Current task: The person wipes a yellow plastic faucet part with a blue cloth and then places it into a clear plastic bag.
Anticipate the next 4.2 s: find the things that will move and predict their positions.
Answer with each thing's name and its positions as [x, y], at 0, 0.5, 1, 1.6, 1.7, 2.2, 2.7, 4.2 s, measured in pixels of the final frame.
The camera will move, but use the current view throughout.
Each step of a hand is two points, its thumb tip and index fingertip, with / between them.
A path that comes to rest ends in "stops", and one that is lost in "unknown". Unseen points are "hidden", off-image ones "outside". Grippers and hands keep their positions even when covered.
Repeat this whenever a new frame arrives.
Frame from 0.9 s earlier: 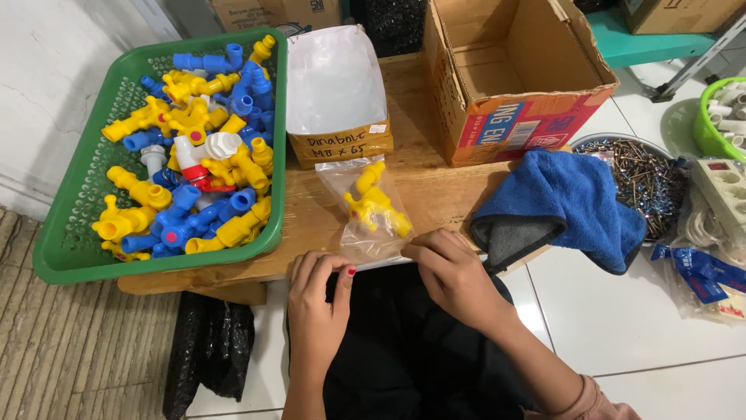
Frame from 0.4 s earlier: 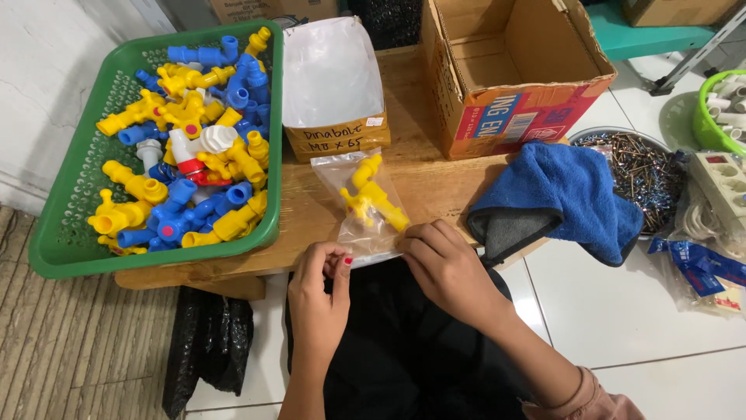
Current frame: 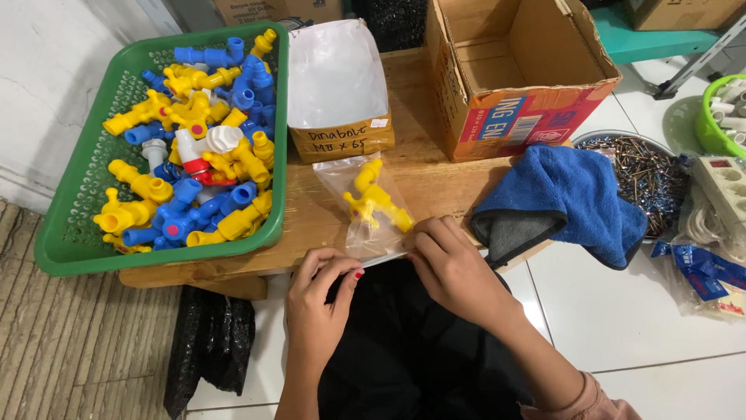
right hand: [407, 252]/[407, 245] [413, 243]/[425, 238] [411, 250]/[412, 240] [424, 239]/[419, 239] [411, 251]/[422, 242] [414, 238]/[421, 238] [418, 237]/[421, 241] [400, 248]/[404, 245]

